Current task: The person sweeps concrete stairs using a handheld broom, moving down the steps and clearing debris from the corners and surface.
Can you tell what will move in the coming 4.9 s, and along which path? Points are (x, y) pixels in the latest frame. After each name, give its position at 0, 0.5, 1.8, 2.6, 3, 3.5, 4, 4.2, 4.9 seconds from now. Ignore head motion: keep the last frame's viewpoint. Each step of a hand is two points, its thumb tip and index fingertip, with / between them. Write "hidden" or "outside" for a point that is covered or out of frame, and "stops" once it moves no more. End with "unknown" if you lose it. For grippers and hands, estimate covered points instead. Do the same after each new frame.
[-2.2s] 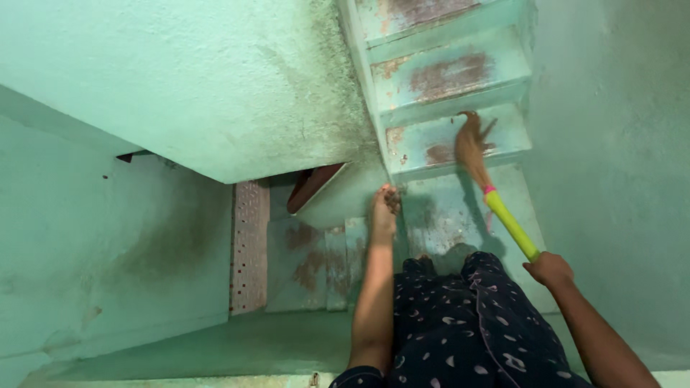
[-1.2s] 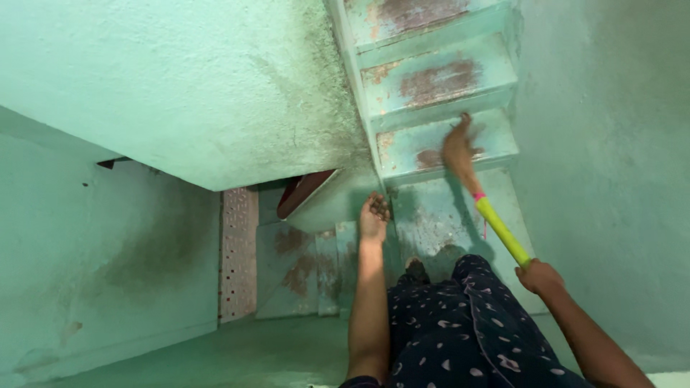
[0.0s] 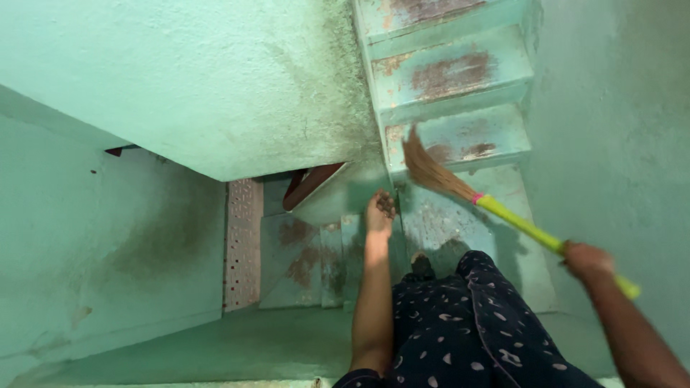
grass broom with lime-green handle: (512, 218) (491, 171) (524, 151) (524, 181) (542, 175) (507, 194) (527, 164) (526, 155) (551, 166)
right hand: (563, 260)/(570, 251) (533, 206)/(541, 204) (609, 176)/(619, 172) (627, 175)/(632, 172) (649, 194)/(659, 195) (537, 225)/(552, 224) (604, 183)/(621, 177) (573, 196)/(591, 190) (604, 197)/(635, 202)

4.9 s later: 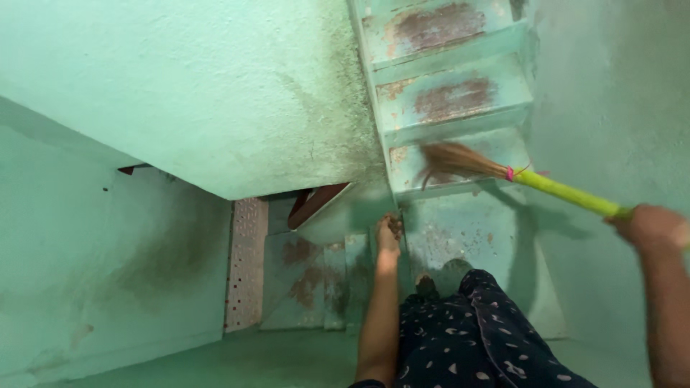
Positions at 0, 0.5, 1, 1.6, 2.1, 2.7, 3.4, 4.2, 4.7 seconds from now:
grass broom with lime-green handle: (552, 188) (503, 200) (547, 170) (472, 192) (542, 178) (533, 199) (527, 186) (461, 179) (477, 200)
right hand: (605, 219)/(636, 226) (548, 223)/(562, 214) (635, 213)/(668, 219) (511, 263)/(526, 253) (611, 243)/(615, 227) (611, 250)/(616, 242) (575, 240)/(593, 234) (499, 244)/(515, 230) (544, 267)/(555, 256)

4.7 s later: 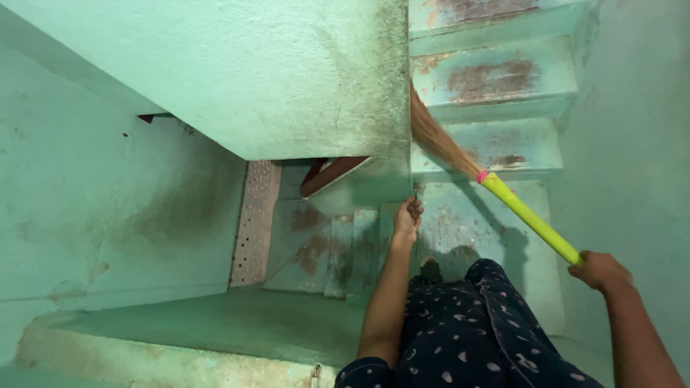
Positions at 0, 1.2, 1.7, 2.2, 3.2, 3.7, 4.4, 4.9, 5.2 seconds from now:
grass broom with lime-green handle: (502, 192) (541, 187) (538, 194) (559, 195) (496, 229) (536, 244) (507, 240) (536, 246) (516, 248)
right hand: (565, 267)/(577, 258) (636, 201)/(635, 193) (565, 230)/(570, 228) (621, 204)/(619, 195) (539, 242)/(541, 240) (555, 279)/(569, 276) (526, 272)/(532, 271) (560, 276)/(577, 274) (547, 261)/(547, 259)

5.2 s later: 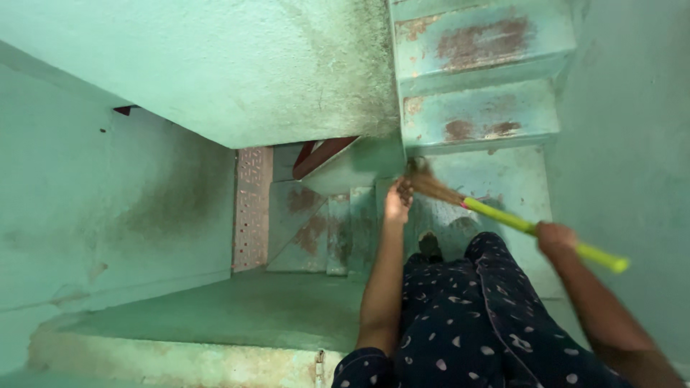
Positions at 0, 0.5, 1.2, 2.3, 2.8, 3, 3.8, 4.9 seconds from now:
grass broom with lime-green handle: (509, 220) (511, 218) (518, 202) (484, 218) (578, 210) (558, 215) (523, 215) (547, 205)
left hand: (397, 175)/(404, 174) (391, 175)/(396, 171) (396, 169)/(399, 169) (404, 170)/(409, 169) (413, 176)/(419, 176) (419, 178)/(424, 179) (413, 181)/(419, 180) (453, 180)/(455, 179)
right hand: (540, 231)/(541, 230) (545, 244)/(549, 242) (550, 235)/(555, 230) (497, 222)/(499, 231) (565, 226)/(561, 230) (536, 241)/(541, 247) (528, 238)/(529, 244) (554, 209)/(541, 203)

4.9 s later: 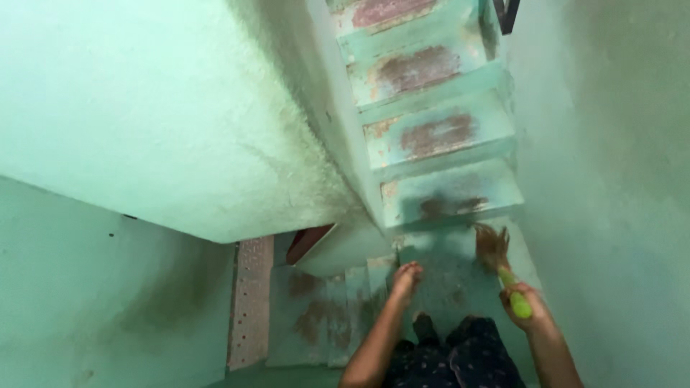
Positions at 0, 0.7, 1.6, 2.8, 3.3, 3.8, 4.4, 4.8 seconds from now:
grass broom with lime-green handle: (506, 275) (518, 245) (521, 225) (495, 211) (495, 223) (493, 239) (489, 241) (493, 253)
left hand: (416, 259)/(419, 256) (528, 241)/(526, 243) (524, 209)/(528, 217) (504, 203)/(498, 218) (489, 212)/(500, 224) (489, 228)/(496, 235) (486, 230)/(493, 248) (492, 239)/(502, 256)
right hand: (511, 280)/(501, 273) (533, 240)/(525, 239) (531, 210)/(520, 210) (497, 206)/(487, 208) (505, 209)/(488, 218) (488, 229)/(473, 239) (484, 232)/(473, 243) (491, 246)/(480, 255)

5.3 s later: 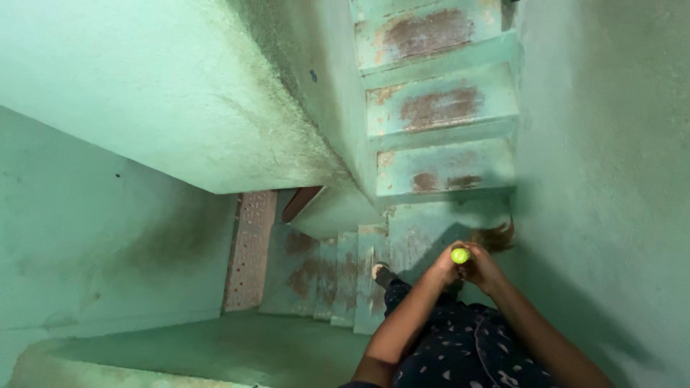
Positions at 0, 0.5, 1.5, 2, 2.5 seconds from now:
left hand: (470, 237)/(470, 251) (473, 236)/(476, 240) (467, 236)/(472, 234) (466, 237)/(469, 238) (466, 245)/(469, 244)
right hand: (466, 240)/(457, 247) (463, 231)/(450, 241) (455, 232)/(445, 236) (451, 233)/(441, 239) (455, 241)/(442, 248)

